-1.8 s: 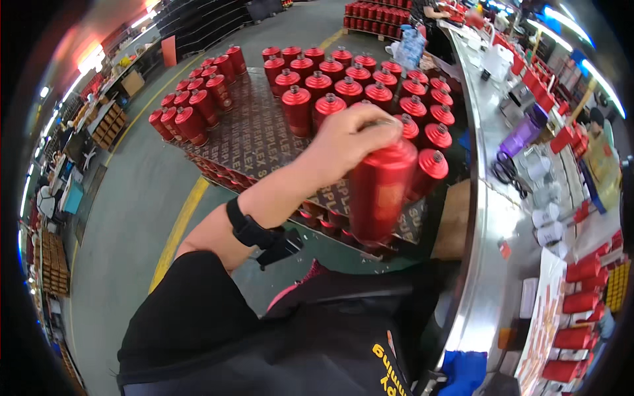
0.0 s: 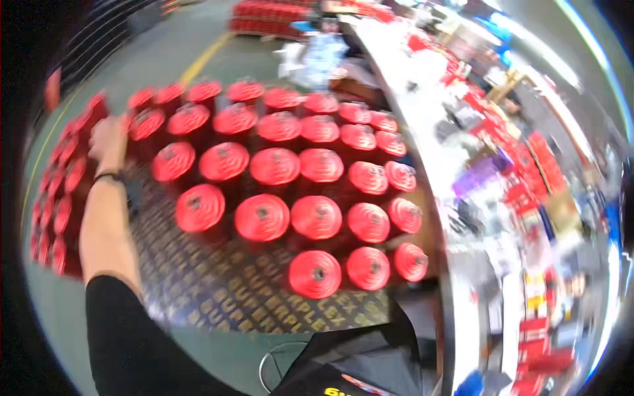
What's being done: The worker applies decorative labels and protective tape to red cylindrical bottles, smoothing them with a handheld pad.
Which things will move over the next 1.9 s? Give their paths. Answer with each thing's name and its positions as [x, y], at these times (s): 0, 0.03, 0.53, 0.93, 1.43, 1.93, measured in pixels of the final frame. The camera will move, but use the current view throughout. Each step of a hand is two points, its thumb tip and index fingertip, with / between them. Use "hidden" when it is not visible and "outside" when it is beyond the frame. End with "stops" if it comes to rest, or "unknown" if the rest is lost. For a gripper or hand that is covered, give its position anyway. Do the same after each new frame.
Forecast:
red cylindrical bottle: [551, 362] [549, 362] [534, 384] [533, 376] [493, 391] [458, 392]
left hand: [126, 108]/[110, 118] [120, 111]/[104, 121] [121, 114]/[109, 118] [150, 60]/[147, 40] outside/[515, 380] outside/[496, 386]
right hand: [583, 299]/[581, 307] [582, 323]/[579, 331] [563, 377]/[556, 384] [560, 372]/[558, 373] [533, 386]/[532, 381] [498, 392]/[493, 384]

